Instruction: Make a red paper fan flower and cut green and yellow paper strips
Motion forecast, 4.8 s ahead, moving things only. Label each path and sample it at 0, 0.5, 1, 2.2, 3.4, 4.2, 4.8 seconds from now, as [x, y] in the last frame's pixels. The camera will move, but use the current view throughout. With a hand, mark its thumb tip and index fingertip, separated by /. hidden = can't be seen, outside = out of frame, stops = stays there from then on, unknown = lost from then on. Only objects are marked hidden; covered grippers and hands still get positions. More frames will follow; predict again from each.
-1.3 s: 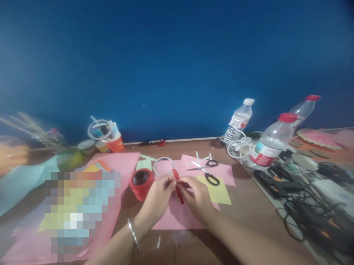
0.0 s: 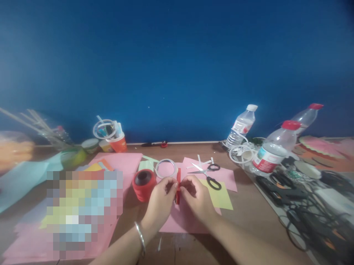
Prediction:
red pleated paper strip: [179, 185] [180, 185] [179, 188] [185, 194] [183, 188] stops
left hand: [177, 184]/[179, 187] [175, 184]/[180, 183] [176, 182]/[178, 186] [179, 190]/[185, 187] [174, 182]/[175, 191] [174, 185]/[174, 193] [172, 186]/[173, 195]
right hand: [184, 187]/[182, 188] [184, 184]/[181, 188] [183, 187]/[180, 190] [184, 186]/[186, 189] [185, 185]/[186, 187] [189, 184]/[189, 186] [188, 181]/[189, 187]

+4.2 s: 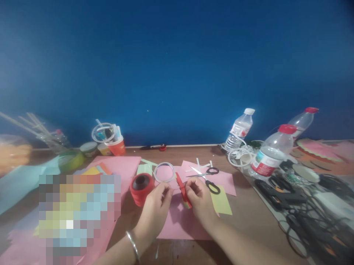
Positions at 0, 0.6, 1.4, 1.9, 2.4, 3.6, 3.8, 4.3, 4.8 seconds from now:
red pleated paper strip: [183, 189] [183, 190] [180, 194] [179, 194] [177, 200] [177, 201] [178, 202] [180, 199] [181, 202]
left hand: [172, 189]/[173, 198] [170, 190]/[171, 200] [177, 194]/[179, 196] [173, 193]/[176, 200] [173, 190]/[178, 193] [177, 193]/[178, 200] [176, 193]/[179, 199] [174, 193]/[177, 189] [170, 195]/[175, 197]
right hand: [187, 188]/[188, 190] [186, 185]/[188, 192] [184, 189]/[185, 195] [183, 190]/[185, 196] [181, 194]/[182, 198] [179, 192]/[178, 196] [180, 191]/[180, 196] [182, 189]/[182, 194] [178, 191]/[178, 195]

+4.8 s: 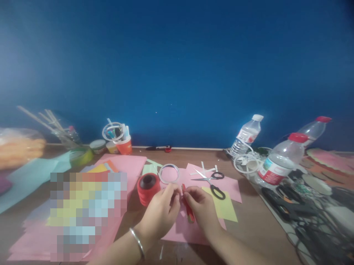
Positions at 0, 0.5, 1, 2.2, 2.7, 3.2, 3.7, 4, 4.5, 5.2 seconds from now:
left hand: [176, 195]/[181, 198] [176, 194]/[181, 197] [179, 203]/[184, 202] [177, 194]/[180, 189] [176, 193]/[180, 187] [176, 194]/[179, 188] [177, 194]/[179, 189] [176, 189]/[180, 187] [179, 193]/[180, 188] [181, 194]/[185, 201]
right hand: [184, 192]/[184, 197] [183, 195]/[179, 198] [182, 197]/[179, 199] [183, 197]/[179, 201] [187, 195]/[180, 195] [183, 198]/[179, 197] [182, 198]/[179, 198] [183, 194]/[185, 194] [185, 191]/[189, 191] [185, 192]/[187, 193]

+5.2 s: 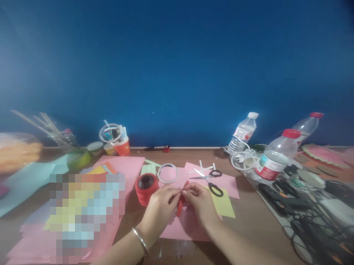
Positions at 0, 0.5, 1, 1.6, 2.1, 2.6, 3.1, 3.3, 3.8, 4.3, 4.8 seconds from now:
right hand: [183, 191]/[185, 192] [184, 191]/[186, 190] [188, 192]/[184, 191] [186, 194]/[183, 197] [187, 197]/[185, 198] [188, 193]/[186, 195] [191, 190]/[189, 193] [185, 194]/[183, 197] [187, 192]/[185, 196] [186, 194]/[184, 195] [186, 195]/[184, 198]

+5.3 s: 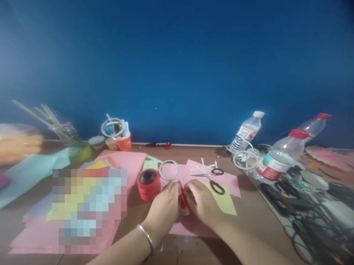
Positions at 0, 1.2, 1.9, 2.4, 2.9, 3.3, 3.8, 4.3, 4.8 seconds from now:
red pleated paper strip: [184, 197] [179, 195] [182, 190] [187, 189] [184, 189] [189, 193] [184, 190] stops
left hand: [173, 198]/[180, 197] [164, 196]/[172, 194] [169, 195]/[174, 195] [176, 188]/[182, 193] [180, 190]/[183, 187] [183, 192]/[188, 193] [179, 191]/[185, 190] [176, 192]/[181, 194] [179, 189]/[184, 189]
right hand: [188, 192]/[186, 196] [192, 191]/[189, 195] [193, 186]/[191, 191] [193, 181]/[192, 186] [189, 184]/[189, 190] [190, 182]/[190, 187] [185, 191]/[187, 192] [185, 192]/[184, 194] [189, 187]/[188, 188]

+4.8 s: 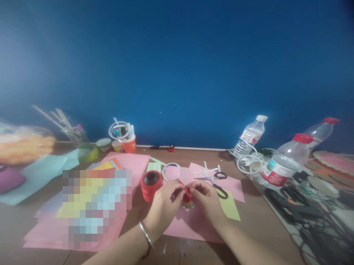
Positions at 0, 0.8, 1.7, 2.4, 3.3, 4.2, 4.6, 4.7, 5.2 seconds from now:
right hand: [191, 189]/[191, 190] [187, 192]/[186, 191] [185, 192]/[184, 193] [188, 189]/[189, 193] [188, 195]/[181, 190] [194, 187]/[191, 189] stops

